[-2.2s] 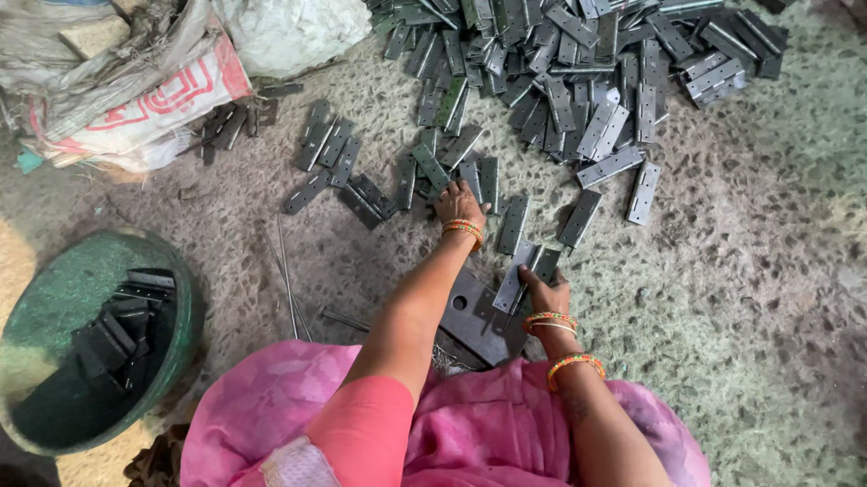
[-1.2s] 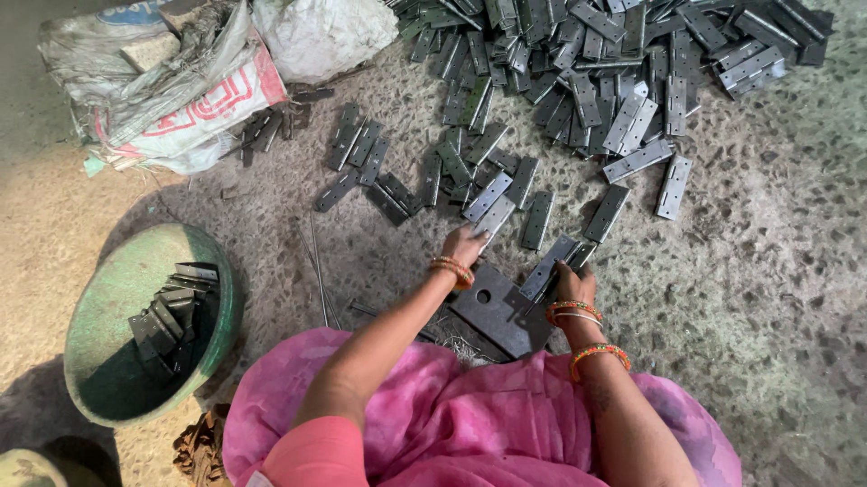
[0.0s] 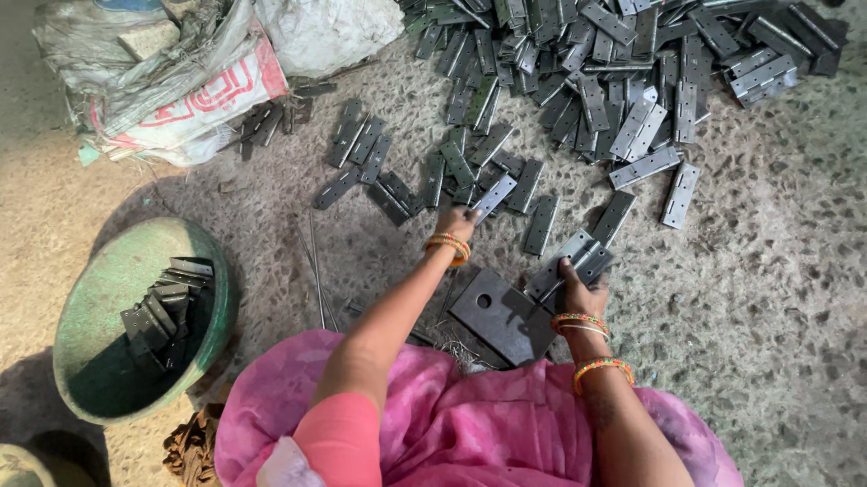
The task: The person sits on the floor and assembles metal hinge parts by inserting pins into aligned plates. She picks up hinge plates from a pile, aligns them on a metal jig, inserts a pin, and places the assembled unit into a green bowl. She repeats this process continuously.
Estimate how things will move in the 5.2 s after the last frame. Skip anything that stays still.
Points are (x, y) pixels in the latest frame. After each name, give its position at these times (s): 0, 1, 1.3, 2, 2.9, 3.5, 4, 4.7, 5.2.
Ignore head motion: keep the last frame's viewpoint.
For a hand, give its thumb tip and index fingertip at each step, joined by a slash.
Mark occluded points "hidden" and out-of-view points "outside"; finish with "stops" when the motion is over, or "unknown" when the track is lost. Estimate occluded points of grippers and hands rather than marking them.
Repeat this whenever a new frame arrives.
stack of metal hinges: (569, 266) (529, 264) (497, 256) (469, 269) (467, 291) (458, 277) (444, 270) (435, 292) (441, 294)
steel hinge: (457, 164) (420, 241) (406, 204) (404, 258) hidden hidden hidden hidden hidden
steel hinge: (493, 198) (493, 198) (493, 198) (493, 198) (400, 225) (376, 228) hidden hidden hidden
left hand: (481, 207)/(473, 213) (429, 225)/(430, 231) (401, 236)/(396, 222) (390, 265)/(393, 264) (405, 242)/(400, 227) (397, 235)/(395, 231) (392, 276)/(391, 273) (365, 311)/(366, 305) (381, 310)/(384, 308)
right hand: (565, 258)/(578, 253) (524, 260)/(529, 261) (495, 252)/(499, 254) (470, 259)/(477, 261) (463, 280)/(469, 287) (453, 265)/(461, 273) (446, 257)/(452, 258) (424, 305)/(438, 294) (427, 304)/(436, 291)

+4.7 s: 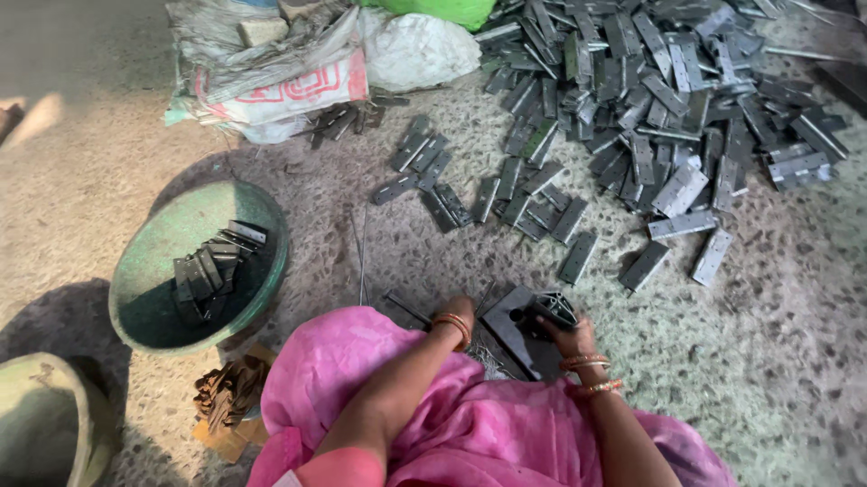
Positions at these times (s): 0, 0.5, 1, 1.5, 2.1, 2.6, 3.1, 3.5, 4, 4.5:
stack of metal hinges: (553, 311) (572, 314) (598, 329) (588, 320) (598, 272) (611, 263) (614, 253) (614, 243) (614, 241) (596, 235)
metal-handled hammer: (410, 310) (410, 310) (410, 310) (458, 315) (504, 241) (679, 138) (703, 183) (679, 192) (687, 140) (573, 82)
left hand: (467, 319)/(467, 313) (488, 320)/(489, 319) (482, 298)/(472, 283) (443, 297)/(436, 296) (494, 265)/(485, 269) (587, 204)/(593, 194) (594, 243)/(592, 234) (596, 257)/(595, 246) (594, 231)/(595, 213) (548, 179)/(556, 169)
right hand: (541, 323)/(554, 314) (557, 321)/(563, 310) (583, 339)/(590, 327) (576, 333)/(586, 316) (586, 286)/(595, 268) (596, 277)/(605, 261) (597, 265)/(609, 243) (595, 254)/(599, 241) (596, 252)/(607, 234) (582, 247)/(598, 224)

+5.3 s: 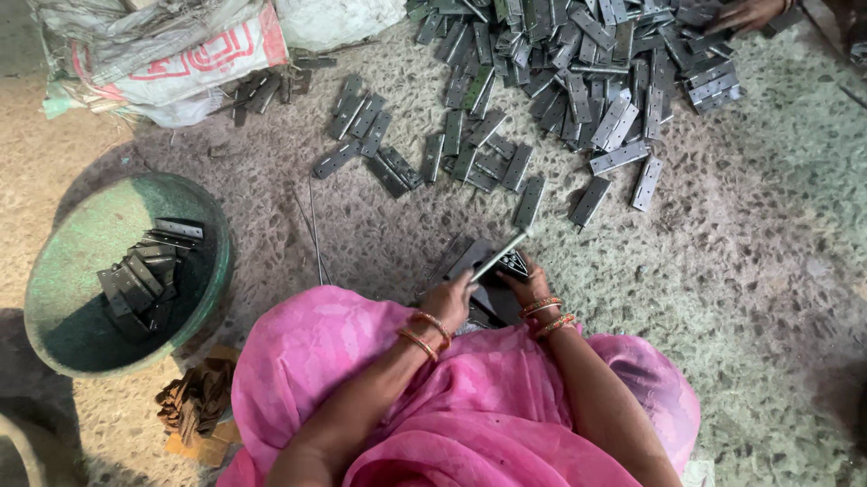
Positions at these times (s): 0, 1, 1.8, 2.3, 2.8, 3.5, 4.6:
stack of metal hinges: (509, 265) (517, 250) (449, 235) (165, 287) (93, 332) stops
metal-handled hammer: (493, 260) (369, 351) stops
steel hinge: (386, 176) (386, 176) (386, 176) (386, 176) (386, 176) (393, 219) (491, 325)
left hand: (473, 278)/(470, 266) (498, 270)/(489, 251) (439, 257)/(436, 254) (170, 255)/(192, 250) (393, 205)/(380, 207) (404, 238)/(387, 237) (489, 351)/(479, 332)
right hand: (496, 272)/(509, 246) (497, 230)/(500, 231) (519, 248)/(497, 253) (519, 265)/(506, 273) (537, 270)/(518, 280) (565, 300)/(541, 307) (507, 297)/(511, 297)

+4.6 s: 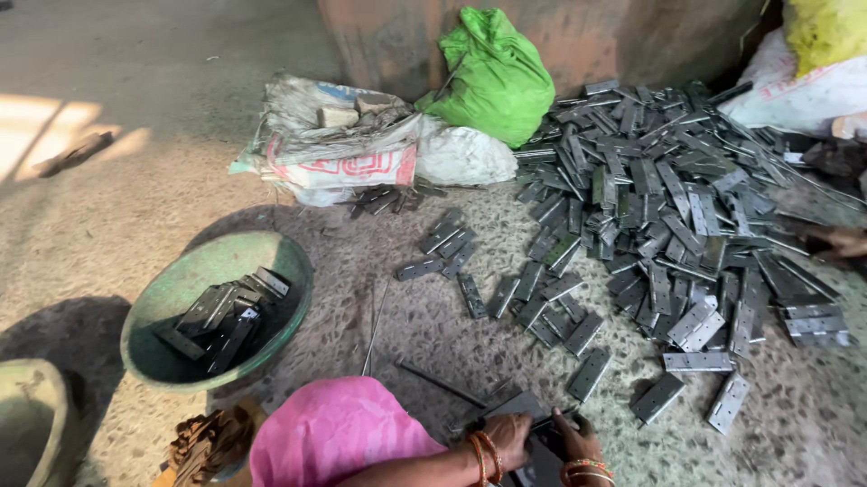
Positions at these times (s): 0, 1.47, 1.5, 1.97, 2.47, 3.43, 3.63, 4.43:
steel hinge: (535, 426) (265, 277) (238, 288) hidden hidden hidden hidden hidden
steel hinge: (419, 269) (419, 269) (419, 269) (419, 269) (420, 287) (192, 255) hidden hidden
left hand: (528, 447)/(523, 426) (317, 277)/(331, 277) (313, 276)/(327, 276) (423, 296)/(420, 288) (413, 291)/(412, 282) (229, 264)/(214, 256) (299, 270)/(293, 269) (487, 315)/(481, 308)
right hand: (556, 405)/(559, 410) (564, 430)/(561, 415) (564, 431)/(560, 415) (562, 432)/(560, 418) (564, 450)/(563, 437) (550, 451)/(549, 435) (548, 450)/(548, 433) (542, 451)/(542, 435)

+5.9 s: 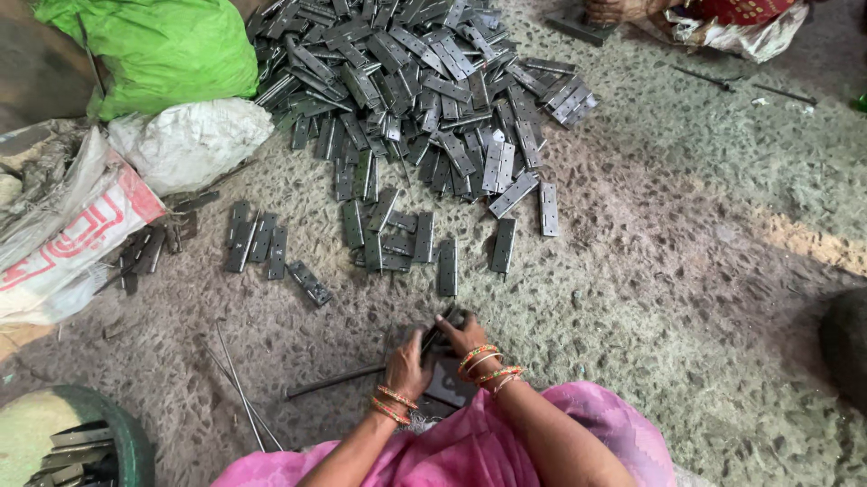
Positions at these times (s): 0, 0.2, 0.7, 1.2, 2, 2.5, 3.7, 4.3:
steel hinge: (436, 329) (434, 325) (430, 329) (444, 340) (153, 347) hidden hidden hidden
steel hinge: (373, 250) (373, 250) (373, 250) (373, 250) (373, 250) (373, 250) (416, 305) (439, 334)
left hand: (433, 348)/(420, 335) (430, 336)/(422, 331) (436, 347)/(436, 333) (442, 349)/(445, 334) (154, 344)/(172, 341) (331, 276)/(329, 276) (416, 333)/(414, 312) (445, 335)/(449, 343)
right hand: (438, 321)/(457, 314) (442, 320)/(449, 307) (436, 326)/(431, 319) (471, 287)/(465, 278) (501, 282)/(492, 281) (493, 286)/(484, 285) (470, 307)/(472, 308) (468, 324)/(471, 312)

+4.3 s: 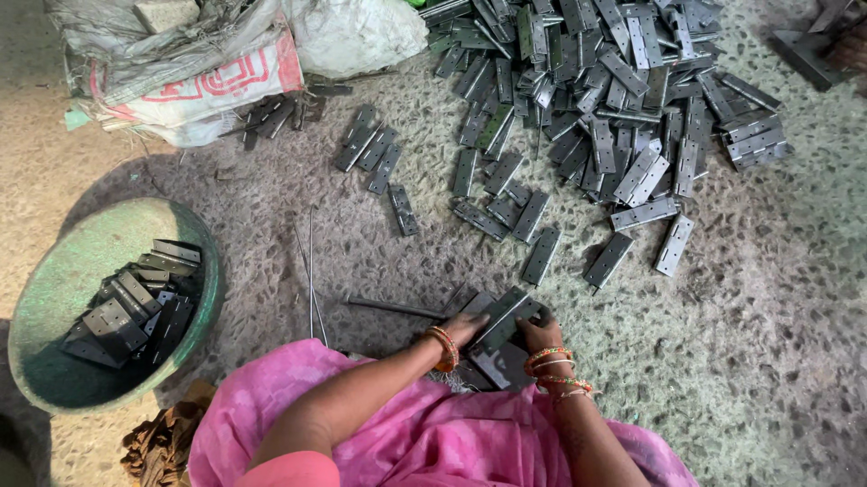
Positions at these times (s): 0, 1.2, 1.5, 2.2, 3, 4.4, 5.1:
steel hinge: (500, 318) (471, 298) stops
steel hinge: (480, 221) (481, 229) (473, 250) (473, 306) stops
steel hinge: (531, 216) (531, 216) (531, 216) (519, 202) (470, 220) hidden hidden
steel hinge: (465, 173) (465, 173) (465, 173) (465, 173) (465, 173) (465, 173) (448, 156)
left hand: (495, 318)/(493, 326) (465, 223)/(463, 225) (459, 266)/(463, 258) (506, 231)/(501, 219) (454, 241)/(454, 229) (269, 200)/(245, 184) (440, 169)/(434, 165)
right hand: (517, 317)/(524, 307) (523, 311)/(537, 298) (520, 309)/(534, 298) (507, 314)/(522, 297) (503, 308)/(515, 293) (498, 306)/(508, 292) (495, 304)/(507, 291)

